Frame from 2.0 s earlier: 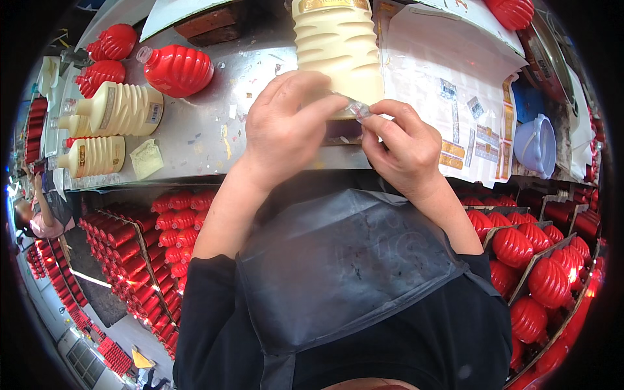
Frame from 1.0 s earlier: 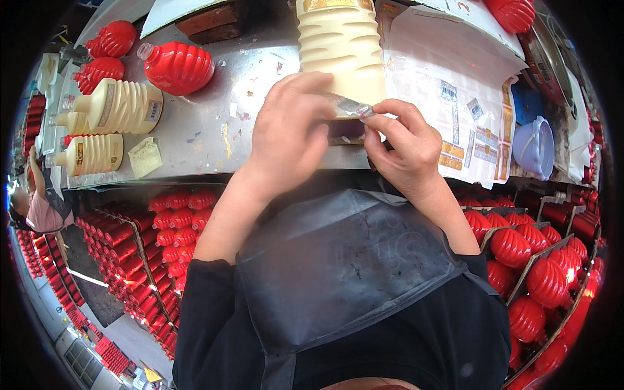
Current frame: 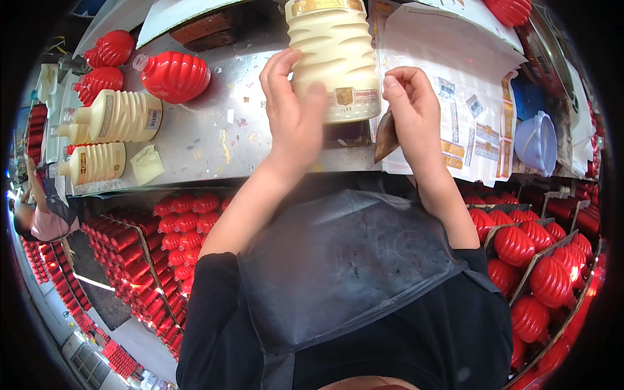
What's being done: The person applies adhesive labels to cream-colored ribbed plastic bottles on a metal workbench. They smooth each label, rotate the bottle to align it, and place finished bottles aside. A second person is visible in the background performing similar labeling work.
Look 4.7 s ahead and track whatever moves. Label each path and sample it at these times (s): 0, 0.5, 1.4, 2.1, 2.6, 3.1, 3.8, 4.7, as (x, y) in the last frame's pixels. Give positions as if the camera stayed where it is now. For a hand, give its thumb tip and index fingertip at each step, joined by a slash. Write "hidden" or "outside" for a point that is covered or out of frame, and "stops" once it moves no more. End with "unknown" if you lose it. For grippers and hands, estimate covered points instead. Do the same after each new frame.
cream ribbed bottle: (332, 58) (332, 56) (333, 55) (331, 56) (331, 56) (335, 49) (333, 43) (334, 40)
flat brown scraper: (385, 136) (377, 139) (384, 143) (383, 145) (395, 141) (384, 151) (387, 146) (394, 149)
clear label with gold emblem: (346, 97) (340, 96) (345, 94) (341, 94) (338, 94) (366, 95) (367, 93) hidden
left hand: (326, 88)/(295, 54) (326, 89)/(294, 56) (310, 87)/(287, 62) (328, 93)/(290, 63) (348, 101)/(287, 59) (355, 94)/(350, 71) (355, 91)/(363, 79) (355, 93)/(360, 86)
right hand: (377, 83)/(384, 77) (351, 87)/(379, 65) (373, 86)/(368, 74) (375, 85)/(360, 81) (379, 84)/(360, 80) (375, 99)/(375, 86) (375, 95)/(377, 93) (369, 98)/(373, 95)

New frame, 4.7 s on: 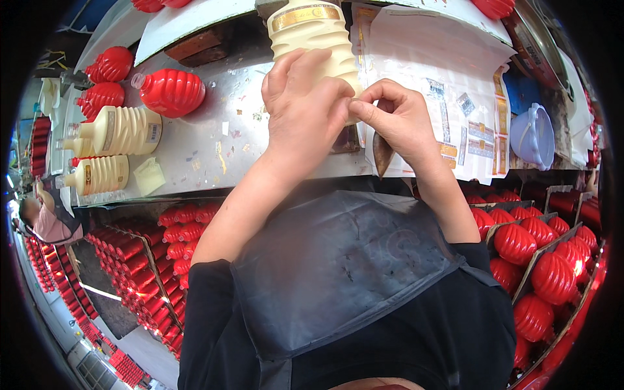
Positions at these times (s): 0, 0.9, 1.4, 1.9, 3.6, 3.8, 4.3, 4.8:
cream ribbed bottle: (315, 51) (314, 51) (315, 53) (316, 53) (316, 61) stops
flat brown scraper: (381, 153) (387, 154) (380, 146) (378, 141) (355, 105) (372, 91) (364, 79) (345, 113)
clear label with gold emblem: hidden (354, 102) (353, 102) (352, 103) (328, 102) (336, 100) (330, 102) (328, 99)
left hand: (339, 101)/(343, 93) (340, 101)/(343, 93) (342, 102)/(341, 70) (338, 103)/(333, 59) (313, 91)/(276, 62) (322, 88)/(278, 60) (317, 88)/(273, 61) (302, 84)/(277, 59)
right hand: (353, 104)/(358, 101) (364, 98)/(362, 99) (367, 91)/(365, 85) (359, 91)/(360, 85) (361, 101)/(367, 76) (372, 87)/(381, 69) (365, 76)/(375, 56) (353, 119)/(348, 115)

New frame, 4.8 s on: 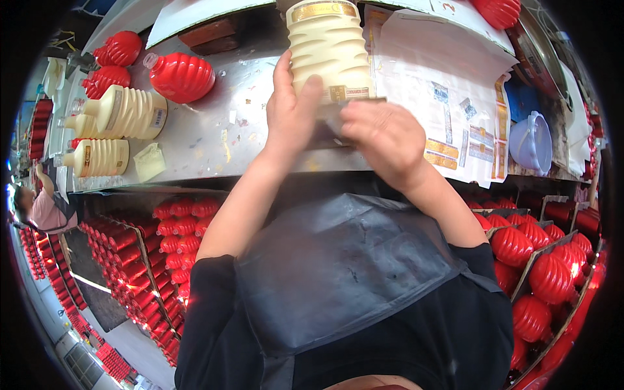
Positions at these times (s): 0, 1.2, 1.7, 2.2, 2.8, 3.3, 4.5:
cream ribbed bottle: (330, 58) (331, 56) (330, 54) (336, 54) (262, 101) (65, 53) (126, 61)
cream ribbed bottle: (86, 118) (86, 118) (86, 118) (86, 118) (86, 118) (86, 118) (81, 135)
flat brown scraper: (357, 105) hidden (393, 90) (406, 83) (418, 77) (442, 83) (417, 65)
clear label with gold emblem: (338, 94) (351, 91) (345, 96) (349, 94) hidden hidden hidden
left hand: (315, 75)/(291, 51) (326, 114)/(293, 68) (293, 63)/(288, 49) outside (232, 55)/(214, 46) unknown
right hand: (363, 112)/(360, 106) (335, 119)/(324, 101) (389, 97)/(389, 87) (327, 134)/(307, 120) (426, 74)/(423, 56) (451, 79)/(447, 57) (424, 62)/(420, 39)

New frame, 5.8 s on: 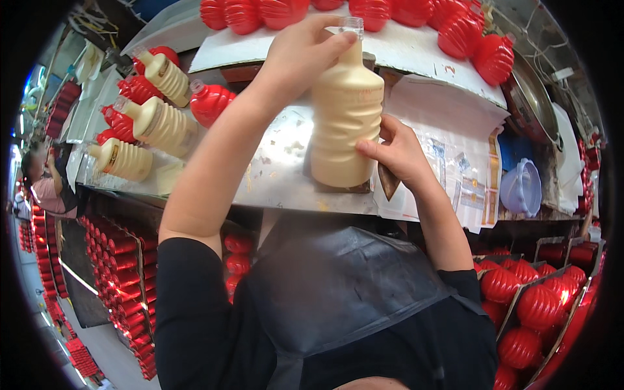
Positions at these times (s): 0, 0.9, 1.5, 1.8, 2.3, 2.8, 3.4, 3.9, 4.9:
cream ribbed bottle: (346, 119) (304, 112) (341, 117) (342, 118) (339, 119) (336, 117) (339, 117) (341, 118) (346, 113)
flat brown scraper: (387, 179) (396, 195) (376, 201) (375, 201) (433, 236) (434, 224) (435, 211) (437, 177) (403, 205)
barcode label: (438, 149) (438, 149) (438, 149) (438, 149) (438, 149) (438, 149) (438, 149) (434, 147) (369, 156)
left hand: (351, 44)/(337, 29) (291, 101)/(338, 94) (343, 115)/(314, 86) (338, 130)/(312, 97) (336, 138)/(306, 101) (325, 136)/(302, 102) (328, 139)/(305, 103) (330, 142)/(305, 104) (363, 162)/(360, 154)
right hand: (358, 142)/(359, 119) (381, 143)/(372, 130) (365, 155)/(374, 125) (367, 157)/(376, 126) (442, 206)/(442, 203) (433, 223)/(435, 213) (443, 179)/(445, 168) (440, 150)/(440, 147) (378, 161)/(376, 158)

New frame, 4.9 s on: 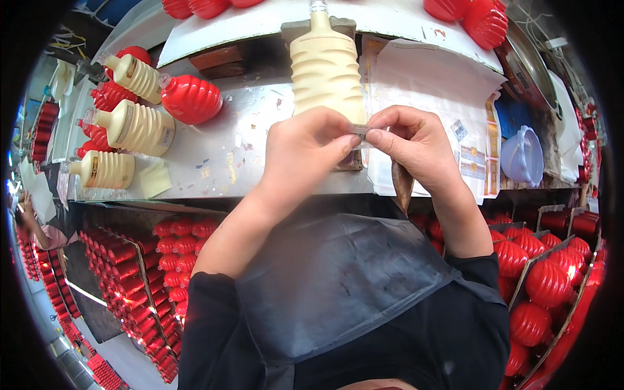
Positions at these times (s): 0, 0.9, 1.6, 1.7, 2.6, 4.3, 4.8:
flat brown scraper: (402, 183) (383, 154) (375, 171) (376, 170) (374, 171) (375, 170) (365, 105)
barcode label: (359, 132) (339, 127) stops
left hand: (353, 138)/(349, 130) (324, 124)/(294, 97) (332, 125)/(294, 94) (331, 125)/(294, 93) unknown
right hand: (369, 136)/(366, 132) (356, 110)/(361, 109) (345, 129)/(356, 108) (344, 128)/(354, 107) (345, 130)/(350, 108) (347, 124)/(353, 107) (367, 104)/(369, 83)

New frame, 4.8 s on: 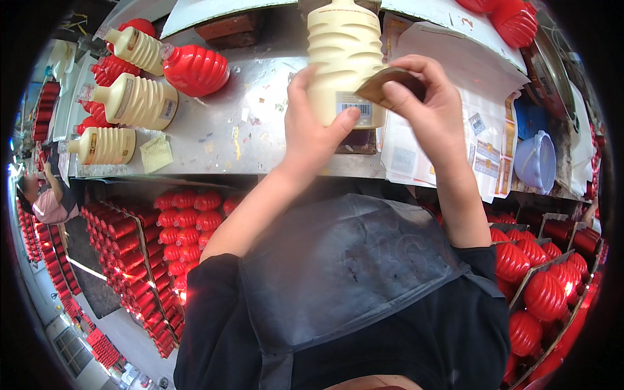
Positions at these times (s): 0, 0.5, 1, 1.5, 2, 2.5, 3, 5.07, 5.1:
cream ribbed bottle: (346, 64) (346, 63) (347, 63) (346, 65) (346, 66) (347, 66) (348, 68) (148, 134) (148, 133)
flat brown scraper: (386, 86) (368, 119) (332, 133) (384, 113) (365, 125) (341, 94) (382, 90) (399, 86) (399, 85)
left hand: (352, 112)/(310, 67) (313, 80)/(309, 63) (308, 80)/(312, 60) (330, 85)/(305, 60) (328, 83)/(309, 58) (315, 7)/(325, 8) (335, 5)/(333, 9) (122, 116)/(113, 117) (117, 121)/(109, 119)
right hand: (388, 85)/(391, 64) (369, 120)/(373, 105) (354, 147)/(344, 137) (389, 104)/(397, 93) (382, 143)/(374, 133) (365, 136)/(345, 112) (397, 101)/(390, 81) (405, 76)/(401, 59) (406, 74)/(402, 58)

